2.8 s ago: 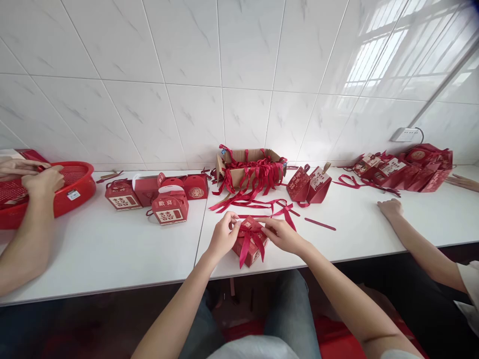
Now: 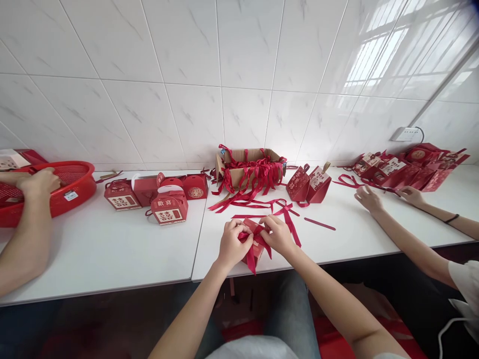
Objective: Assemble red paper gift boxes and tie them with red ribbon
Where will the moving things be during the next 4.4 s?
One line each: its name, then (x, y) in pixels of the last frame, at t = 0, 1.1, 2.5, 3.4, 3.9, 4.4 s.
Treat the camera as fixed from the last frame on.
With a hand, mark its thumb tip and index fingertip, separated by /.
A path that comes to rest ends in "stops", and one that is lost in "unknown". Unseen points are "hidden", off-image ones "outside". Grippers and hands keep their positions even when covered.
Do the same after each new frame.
left hand: (250, 234)/(251, 236) (250, 234)/(252, 235) (239, 230)/(238, 226) (236, 230)/(239, 232) (237, 230)/(239, 228) (243, 236)/(243, 227)
right hand: (265, 228)/(261, 227) (266, 230)/(264, 229) (265, 228)/(253, 228) (258, 232)/(248, 234) (263, 231)/(249, 230) (267, 230)/(263, 220)

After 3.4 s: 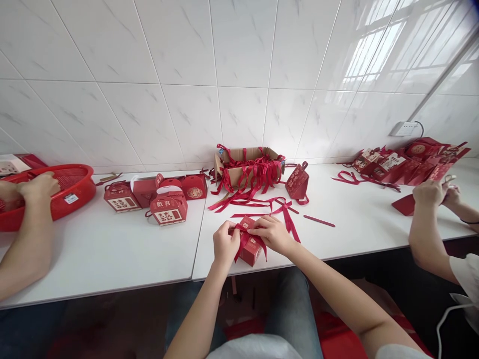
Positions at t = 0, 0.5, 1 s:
right hand: (256, 230)/(247, 232) (261, 229)/(247, 229) (266, 228)/(262, 218)

